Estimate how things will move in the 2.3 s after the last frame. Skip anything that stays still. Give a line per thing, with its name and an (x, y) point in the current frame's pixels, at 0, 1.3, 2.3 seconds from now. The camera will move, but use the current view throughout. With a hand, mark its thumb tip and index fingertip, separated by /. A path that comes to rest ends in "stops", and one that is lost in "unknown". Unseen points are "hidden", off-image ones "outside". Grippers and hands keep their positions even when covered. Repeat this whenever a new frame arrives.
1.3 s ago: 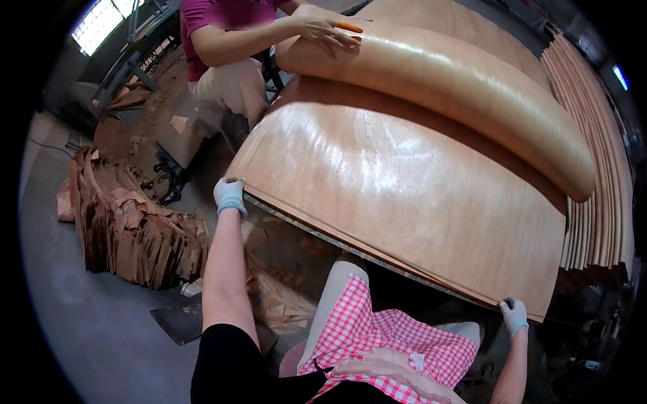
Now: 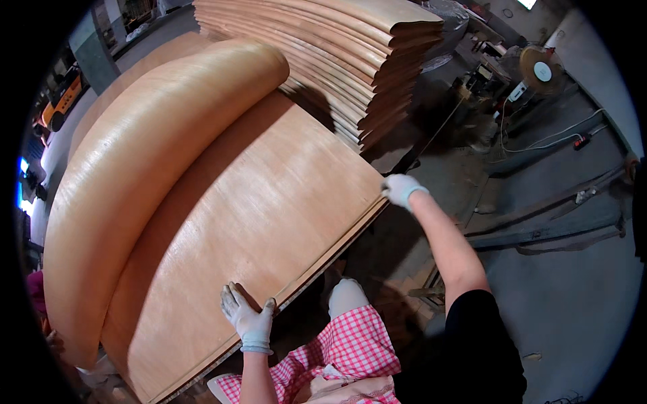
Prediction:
large thin wood veneer sheet: (238, 227) (163, 310) (223, 235)
left hand: (270, 302)/(229, 284) (152, 398)/(152, 398) (259, 307)/(222, 293)
right hand: (384, 195)/(385, 191) (317, 257)/(323, 252) (312, 261)/(316, 255)

